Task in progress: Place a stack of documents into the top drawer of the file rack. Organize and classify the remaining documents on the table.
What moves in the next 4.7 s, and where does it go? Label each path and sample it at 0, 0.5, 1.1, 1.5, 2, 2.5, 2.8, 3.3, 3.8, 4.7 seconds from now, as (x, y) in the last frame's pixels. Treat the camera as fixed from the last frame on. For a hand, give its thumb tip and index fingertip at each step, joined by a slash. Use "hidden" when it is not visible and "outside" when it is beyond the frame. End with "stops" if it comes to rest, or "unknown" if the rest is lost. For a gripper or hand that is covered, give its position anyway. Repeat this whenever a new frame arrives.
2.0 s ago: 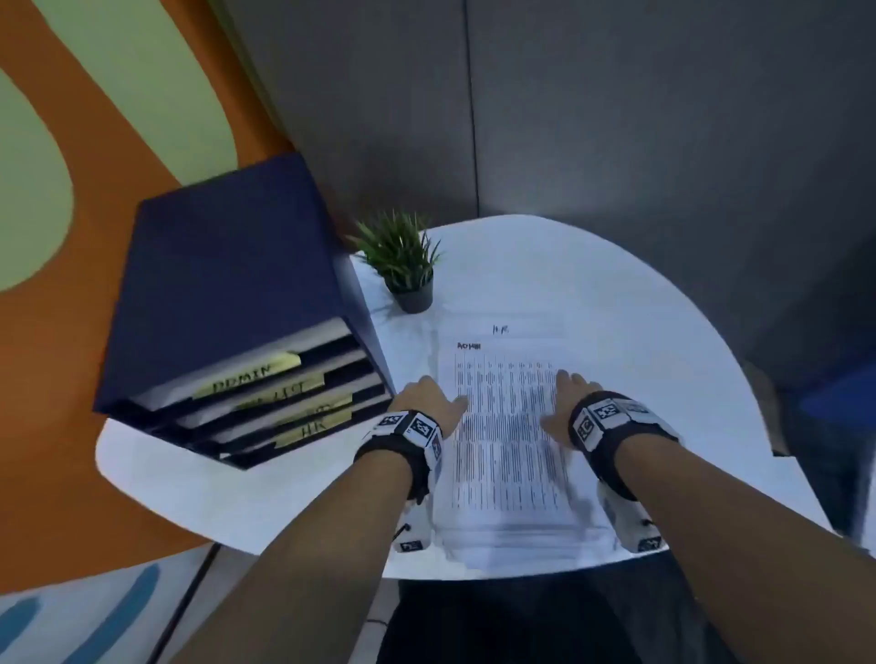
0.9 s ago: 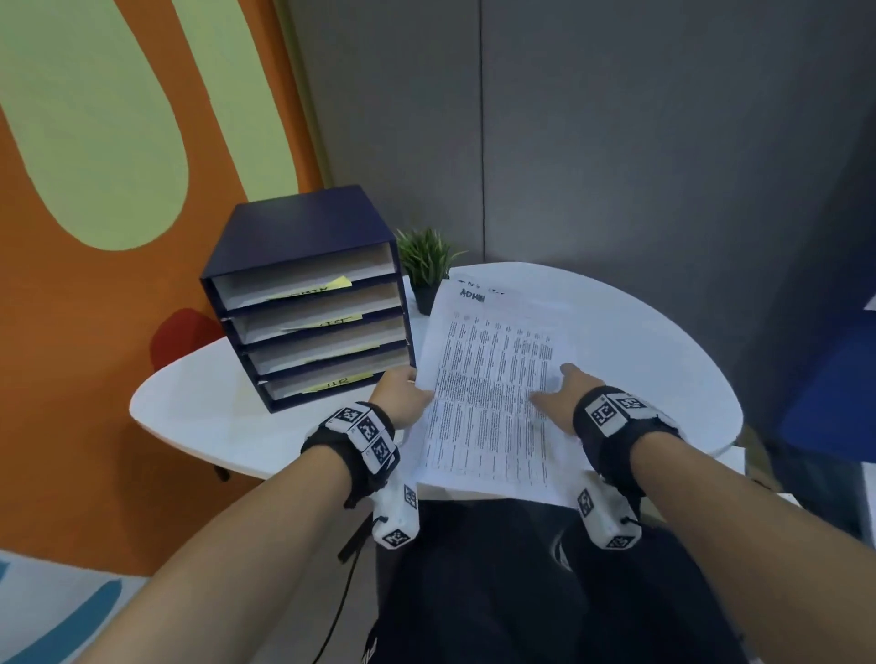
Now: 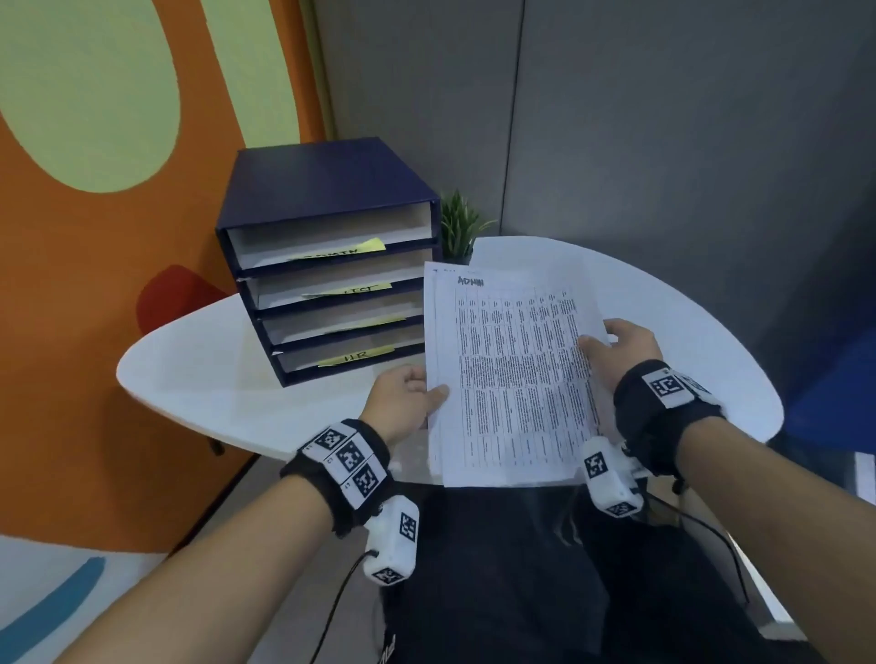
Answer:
printed sheets headed ADMIN: (515, 375) (539, 371) (592, 356) (569, 343) (484, 341) (352, 325) (347, 297) (336, 240) hidden hidden
loose stack of printed documents: hidden (443, 364) (508, 380) (553, 414) (553, 414) (553, 414) (553, 414) (553, 414) (553, 414) (547, 400)
left hand: (442, 388)/(439, 382) (433, 385)/(443, 385) (505, 367)/(483, 375) (505, 349)/(478, 348) (417, 325)/(425, 333) (275, 280)/(290, 305) (277, 289)/(297, 313) (249, 240)/(264, 256) (337, 228)/(349, 224) (528, 345)/(502, 304)
right hand: (583, 335)/(583, 331) (615, 338)/(599, 322) (651, 313)/(633, 314) (643, 300)/(622, 304) (561, 289)/(546, 295) (448, 267)/(440, 273) (426, 249)/(432, 252) (420, 245)/(419, 250) (407, 220)/(396, 218) (547, 360)/(539, 302)

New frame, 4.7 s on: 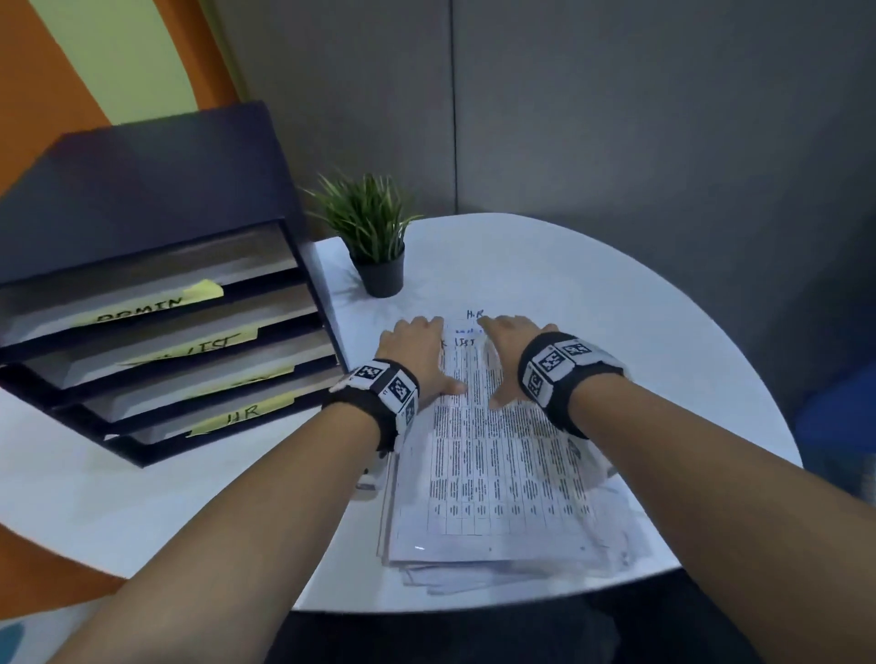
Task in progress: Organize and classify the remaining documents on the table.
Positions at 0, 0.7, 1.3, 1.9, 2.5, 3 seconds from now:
loose stack of printed documents: (500, 445) (500, 455) (487, 452) stops
left hand: (467, 387)/(438, 327) (451, 388)/(431, 325) (381, 368)/(417, 353) (412, 345)/(422, 356) (427, 345)/(413, 375) (424, 356)/(424, 336)
right hand: (490, 409)/(485, 323) (488, 410)/(504, 345) (498, 388)/(485, 358) (494, 381)/(466, 309) (498, 390)/(478, 358) (496, 389)/(478, 364)

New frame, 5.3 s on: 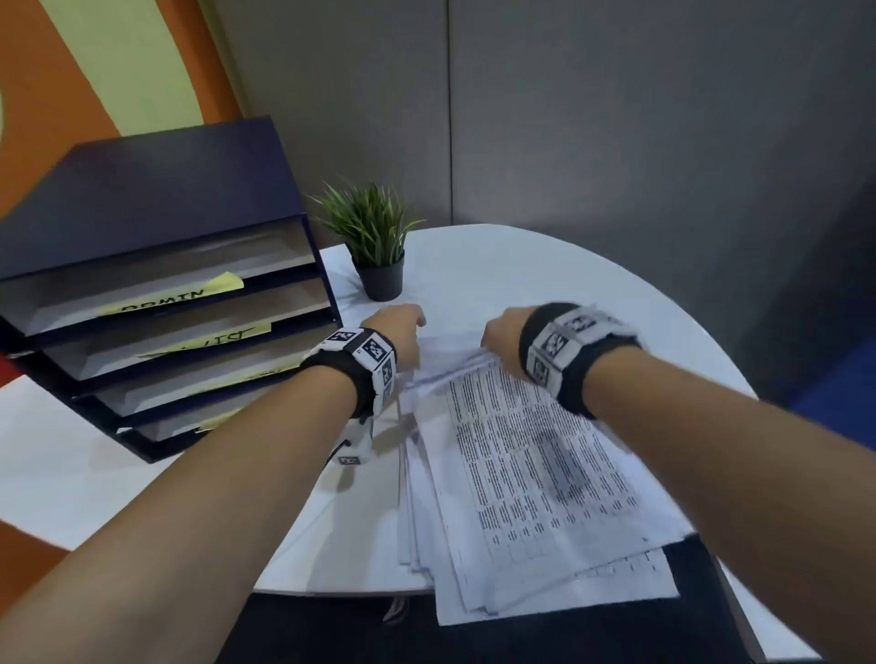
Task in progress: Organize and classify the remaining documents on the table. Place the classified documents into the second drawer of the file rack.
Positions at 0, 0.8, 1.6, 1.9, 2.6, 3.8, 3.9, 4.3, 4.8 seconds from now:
printed sheet headed ADMIN: hidden (458, 361) (458, 359) (461, 362) (460, 359) (482, 217) (476, 195) (464, 192) (418, 227)
loose stack of printed documents: (527, 465) (513, 482) (519, 491) (517, 496) (519, 491) (533, 485) (532, 483) (529, 483) (520, 499)
left hand: (403, 351)/(418, 325) (426, 332)/(419, 329) (426, 375)/(436, 376) (435, 385)/(441, 381) (434, 354)/(425, 329) (406, 94)/(389, 109) (391, 59)/(372, 75) (359, 14)/(336, 30) (274, 56)/(263, 73)
right hand: (509, 358)/(512, 356) (515, 385)/(494, 380) (504, 385)/(477, 349) (538, 402)/(518, 394) (520, 387)/(496, 371) (520, 394)/(487, 353) (520, 400)/(483, 340) (517, 396)/(492, 340) (569, 181)/(542, 209)

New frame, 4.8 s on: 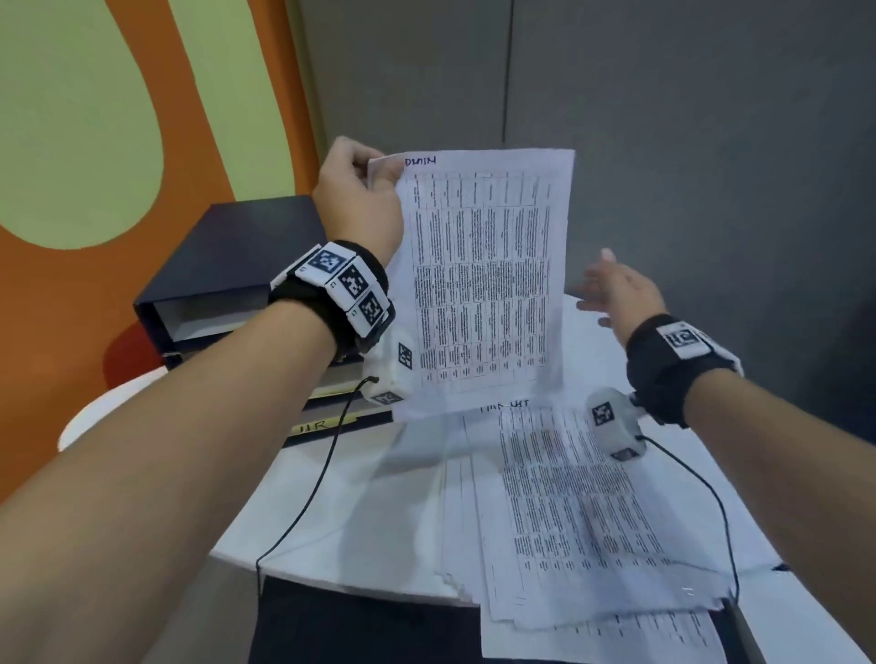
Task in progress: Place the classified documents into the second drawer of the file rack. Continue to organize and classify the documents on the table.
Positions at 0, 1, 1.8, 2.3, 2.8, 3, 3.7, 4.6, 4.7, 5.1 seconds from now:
printed sheet headed ADMIN: (476, 281) (321, 417) (284, 298) hidden hidden hidden hidden hidden hidden hidden
printed sheet with bold ADMIN heading: hidden hidden hidden hidden hidden hidden (488, 399) (498, 395) (500, 394) (514, 389)
loose stack of printed documents: (575, 513) (575, 513) (575, 513) (575, 513) (559, 500) (559, 506) (553, 510) (558, 515) (558, 512) (568, 518)
left hand: (391, 160)/(384, 171) (232, 336)/(244, 342) (202, 294)/(206, 300) (302, 322)/(319, 332) (473, 379)/(459, 360) (500, 410)/(440, 354) (472, 432)/(470, 428) (463, 404)/(468, 404) (467, 400)/(475, 401) (450, 386)/(461, 389)
right hand: (600, 253)/(577, 274) (389, 348)/(385, 351) (357, 300)/(359, 302) (364, 328)/(366, 312) (534, 465)/(547, 445) (539, 499)/(560, 471) (544, 481)/(550, 349) (535, 456)/(532, 410) (536, 456)/(531, 408) (547, 446)/(534, 407)

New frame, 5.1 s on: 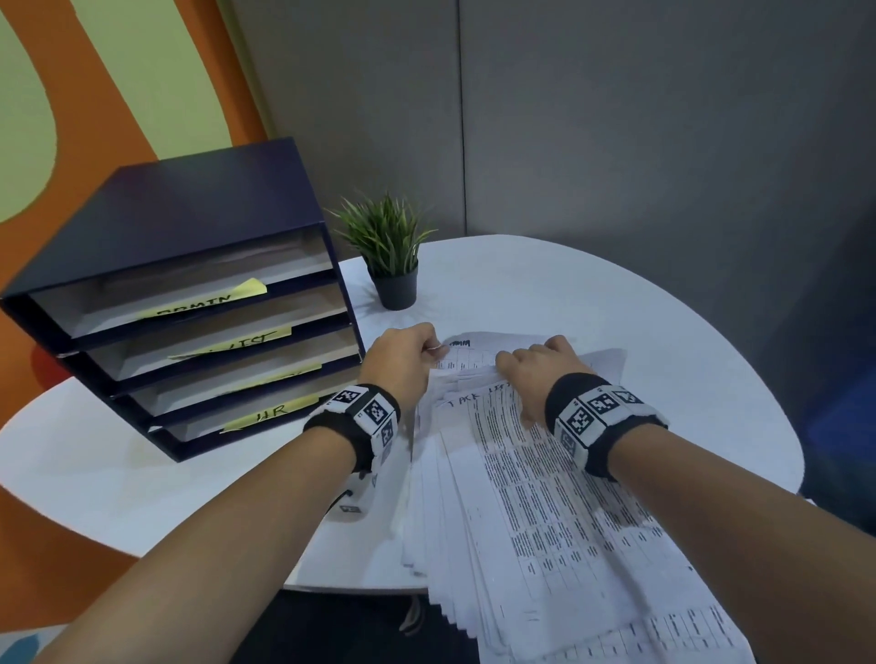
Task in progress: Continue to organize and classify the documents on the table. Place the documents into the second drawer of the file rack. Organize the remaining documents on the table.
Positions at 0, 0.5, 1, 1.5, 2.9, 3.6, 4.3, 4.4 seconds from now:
printed sheet with bold ADMIN heading: (486, 353) (469, 311) (445, 154) (401, 350) (181, 294) (198, 269) stops
loose stack of printed documents: (547, 500) (564, 498) (554, 508) (476, 536) (476, 536) (476, 536) (558, 507) (559, 500)
left hand: (416, 356)/(429, 359) (414, 213)/(404, 229) outside (220, 257)/(229, 270) (63, 314)/(60, 326) (127, 324)/(139, 305) (436, 399)/(416, 378) (471, 405)/(428, 348)
right hand: (527, 411)/(510, 371) (517, 387)/(497, 366) (532, 411)/(478, 336) (579, 268)/(560, 278) (257, 305)/(270, 296) (282, 288)/(269, 265) (541, 426)/(516, 361) (538, 436)/(502, 347)

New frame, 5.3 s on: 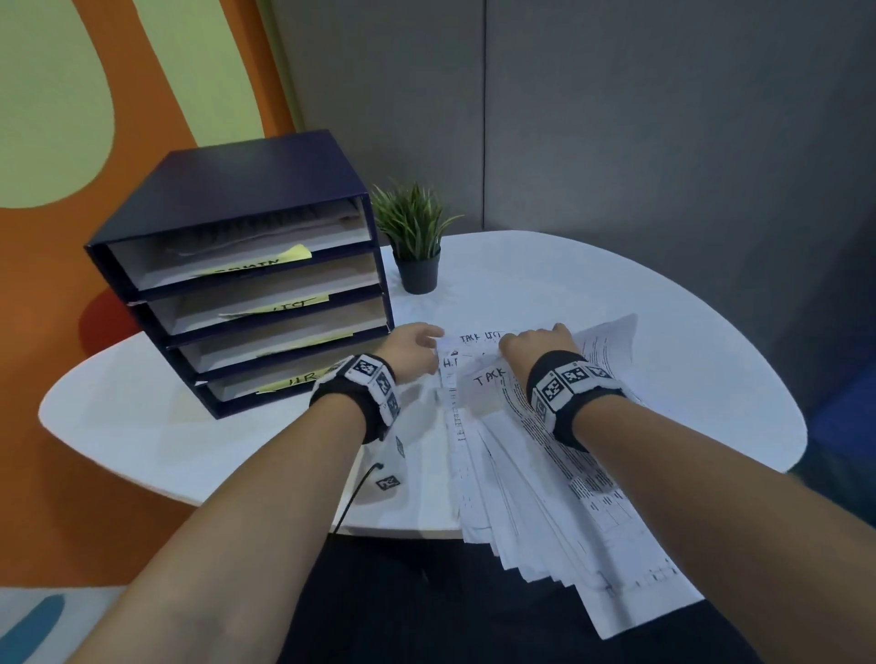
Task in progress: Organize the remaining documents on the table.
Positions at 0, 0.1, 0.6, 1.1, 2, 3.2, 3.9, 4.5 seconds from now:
loose stack of printed documents: (554, 465) (555, 463) (558, 467) (563, 468) (567, 461) (570, 491) (569, 488) (566, 483)
left hand: (430, 363)/(444, 334) (439, 362)/(427, 328) (454, 346)/(453, 349) (435, 402)/(451, 402) (434, 392)/(456, 402) (459, 378)/(462, 371) (463, 351)/(456, 359) (462, 357)/(464, 359)
right hand: (531, 366)/(515, 353) (534, 366)/(516, 355) (533, 367)/(518, 353) (538, 378)/(528, 318) (528, 407)/(512, 353) (547, 381)/(529, 366) (541, 386)/(528, 364) (539, 386)/(522, 344)

